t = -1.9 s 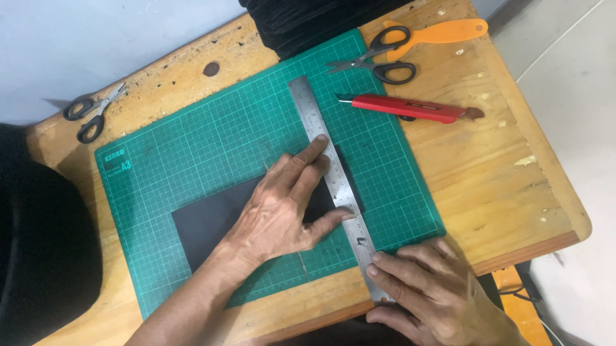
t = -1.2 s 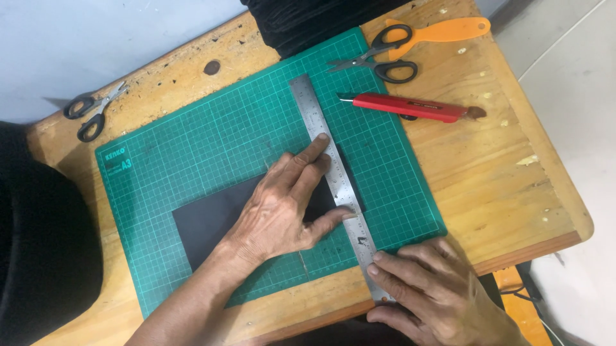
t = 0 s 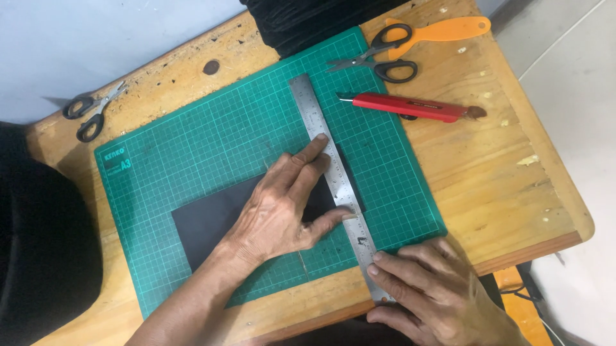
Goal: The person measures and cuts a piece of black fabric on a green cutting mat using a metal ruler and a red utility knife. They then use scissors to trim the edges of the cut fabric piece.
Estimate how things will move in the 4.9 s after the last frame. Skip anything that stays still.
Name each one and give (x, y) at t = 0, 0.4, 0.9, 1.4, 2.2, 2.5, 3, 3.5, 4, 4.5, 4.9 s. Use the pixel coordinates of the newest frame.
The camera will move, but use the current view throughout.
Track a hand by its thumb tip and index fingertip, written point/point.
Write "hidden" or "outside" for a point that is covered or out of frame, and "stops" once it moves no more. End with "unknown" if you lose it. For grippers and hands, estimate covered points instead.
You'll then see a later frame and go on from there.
right hand: (363, 314)/(371, 271) (363, 314)/(371, 272) (363, 313)/(371, 271) (363, 313)/(371, 270) (364, 312)/(376, 273) (363, 313)/(379, 278) stops

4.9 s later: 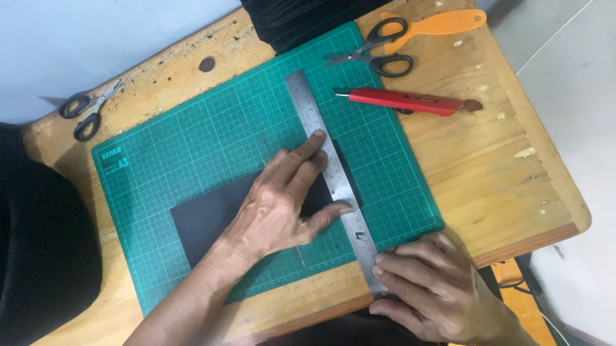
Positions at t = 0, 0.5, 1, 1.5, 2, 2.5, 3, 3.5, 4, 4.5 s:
red utility knife: (402, 101) (402, 101) (402, 101) (382, 93) (532, 99) (474, 134) (426, 169) (390, 187) (379, 191) (374, 195)
left hand: (349, 211)/(324, 157) (348, 212)/(325, 160) (349, 219)/(325, 163) (348, 221)/(323, 168) (349, 221)/(327, 166) (349, 211)/(324, 177) (348, 208)/(329, 181) (352, 210)/(335, 174) (350, 211)/(338, 173) (350, 211)/(340, 170)
right hand: (364, 308)/(379, 273) (364, 308)/(379, 275) (388, 261)/(393, 243) (392, 100)/(402, 108) (509, 115)/(538, 70) (504, 135)/(486, 113) (393, 169)/(388, 136) (360, 176)/(359, 149) (350, 181)/(347, 156) (346, 180)/(343, 161)

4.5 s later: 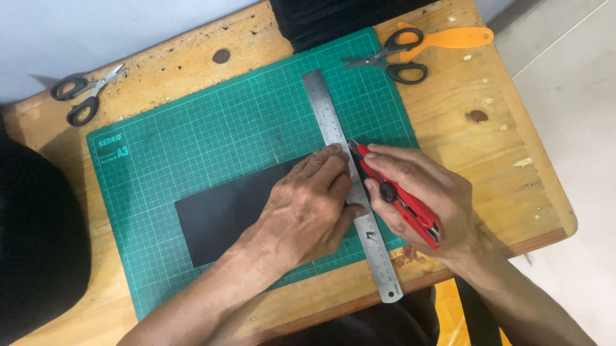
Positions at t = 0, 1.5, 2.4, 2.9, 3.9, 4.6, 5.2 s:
red utility knife: (396, 193) (408, 250) (424, 278) (385, 192) (392, 192) (390, 218) (420, 280)
left hand: (365, 209)/(357, 169) (362, 210)/(347, 176) (359, 207)/(347, 177) (359, 206)/(349, 174) (358, 207)/(350, 173) (360, 206)/(350, 175) (359, 209)/(347, 177)
right hand: (368, 178)/(368, 159) (378, 229)/(377, 207) (390, 252)/(385, 232) (359, 178)/(362, 157) (366, 174)/(368, 156) (365, 203)/(365, 182) (381, 249)/(384, 234)

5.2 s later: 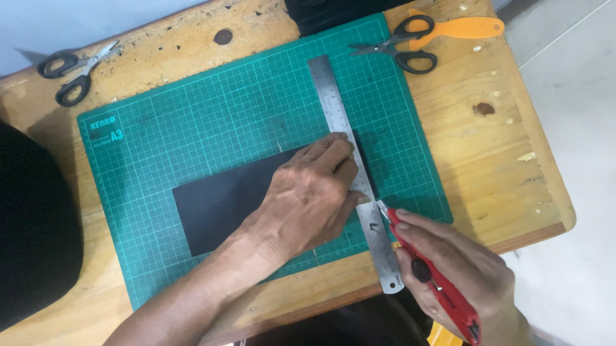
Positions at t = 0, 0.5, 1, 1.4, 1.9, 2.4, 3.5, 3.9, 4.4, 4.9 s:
red utility knife: (431, 273) (402, 178) (395, 199) (418, 258) (420, 202) (393, 189) (418, 159) (374, 121) (377, 123) (364, 97)
left hand: (364, 200)/(353, 168) (362, 196)/(353, 166) (360, 193)/(357, 163) (360, 201)/(351, 170) (362, 200)/(356, 166) (363, 196)/(359, 162) (365, 200)/(351, 168) (362, 209)/(347, 167) (355, 205)/(325, 141) (340, 190)/(324, 125)
right hand: (389, 242)/(393, 226) (371, 166)/(375, 145) (368, 186)/(367, 164) (391, 237)/(388, 213) (382, 189)/(390, 162) (366, 176)/(364, 152) (418, 164)/(391, 133) (410, 116)/(356, 101) (468, 242)/(452, 256) (372, 136)/(373, 110)

